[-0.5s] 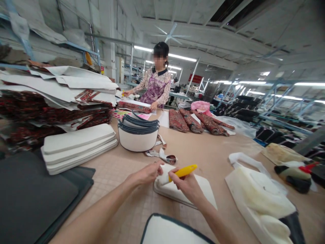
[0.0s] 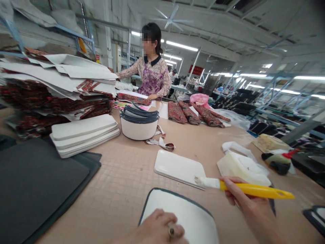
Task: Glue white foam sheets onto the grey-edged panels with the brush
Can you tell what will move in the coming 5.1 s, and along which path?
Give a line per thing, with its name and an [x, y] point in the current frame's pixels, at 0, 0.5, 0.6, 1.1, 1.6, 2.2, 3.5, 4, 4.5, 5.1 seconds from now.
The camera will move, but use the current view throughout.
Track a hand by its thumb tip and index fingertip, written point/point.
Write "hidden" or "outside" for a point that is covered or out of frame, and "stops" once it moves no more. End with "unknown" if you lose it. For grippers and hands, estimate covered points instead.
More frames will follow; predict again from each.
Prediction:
yellow-handled glue brush: [244, 188] [182, 198] [223, 219] outside outside [210, 177] outside outside outside outside
white foam sheet: [179, 168] [179, 168] [179, 168] [179, 168] [179, 168] [183, 167] [195, 242] [187, 241] outside [183, 231]
left hand: [177, 239]/[185, 235] outside outside [151, 226]/[169, 212] [164, 203]/[173, 203] [162, 172]/[166, 164] [152, 218]/[162, 205] [146, 229]/[156, 211] [145, 238]/[156, 222] [147, 220]/[158, 211]
right hand: [224, 181]/[222, 182] [175, 198]/[175, 203] [211, 213]/[211, 217] outside outside/[254, 220] [202, 181]/[199, 170] outside/[237, 234] unknown

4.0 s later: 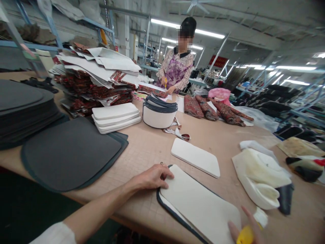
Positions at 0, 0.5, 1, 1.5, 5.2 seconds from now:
yellow-handled glue brush: [252, 234] [254, 236] [252, 228] [250, 225] [283, 223]
white foam sheet: [199, 205] [200, 209] [200, 201] [201, 201] [274, 238]
left hand: [167, 190]/[174, 180] [167, 195]/[175, 187] [167, 185]/[176, 182] [166, 183]/[175, 181] [215, 112]/[209, 108]

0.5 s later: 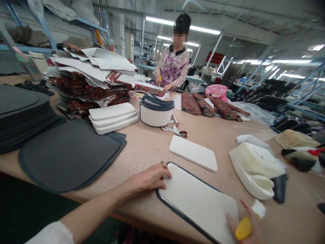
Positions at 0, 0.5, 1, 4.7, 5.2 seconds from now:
yellow-handled glue brush: [248, 224] [246, 217] [244, 214] [273, 209] [262, 221]
white foam sheet: [197, 202] [197, 194] [198, 194] [253, 217] hidden
grey-edged white panel: hidden hidden hidden [188, 143] [197, 190]
left hand: [165, 191]/[172, 182] [165, 181]/[174, 177] [164, 179]/[172, 176] [202, 106]/[197, 104] [194, 179]/[203, 162]
right hand: [229, 210]/[239, 201] [229, 209]/[230, 198] [231, 210]/[232, 196] [253, 194]/[251, 178] [249, 207]/[251, 198]

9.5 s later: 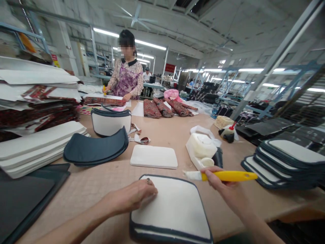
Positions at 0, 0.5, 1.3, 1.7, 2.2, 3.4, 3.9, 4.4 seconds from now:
yellow-handled glue brush: [222, 176] [212, 170] [182, 152] [174, 156] [174, 158] [238, 190] [228, 200] hidden
white foam sheet: [154, 156] [154, 156] [158, 156] [157, 158] [157, 159] [194, 195] [183, 206] [180, 211]
left hand: [144, 197]/[153, 204] [150, 210]/[160, 205] [146, 165]/[151, 157] [139, 166]/[144, 155] [139, 161]/[141, 162] [148, 191]/[152, 170] [140, 207]/[147, 201] [141, 209]/[147, 202]
right hand: [206, 173]/[203, 174] [199, 167]/[199, 172] [177, 153]/[171, 148] [172, 166]/[167, 154] [172, 166]/[167, 156] [217, 186]/[224, 174] [211, 194]/[219, 182] unknown

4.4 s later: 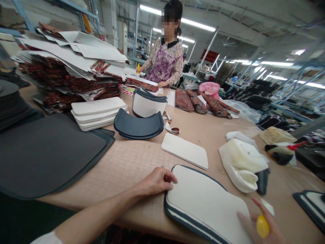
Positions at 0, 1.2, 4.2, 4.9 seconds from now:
yellow-handled glue brush: hidden [259, 217] [198, 198] hidden
white foam sheet: [207, 206] [203, 197] [193, 192] [193, 192]
left hand: [171, 189]/[177, 185] [177, 186]/[177, 181] [166, 199]/[175, 192] [177, 190]/[179, 168]

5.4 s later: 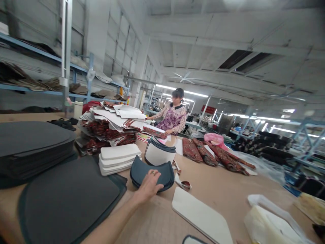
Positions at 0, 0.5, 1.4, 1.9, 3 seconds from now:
yellow-handled glue brush: hidden [198, 196] [168, 156] [175, 163] [243, 159]
grey-edged white panel: [151, 174] [154, 173] [146, 169] [148, 150] [196, 160]
left hand: [161, 188]/[162, 176] [163, 188]/[160, 180] [155, 184]/[158, 170] [143, 143]/[146, 143] [179, 151]/[175, 151]

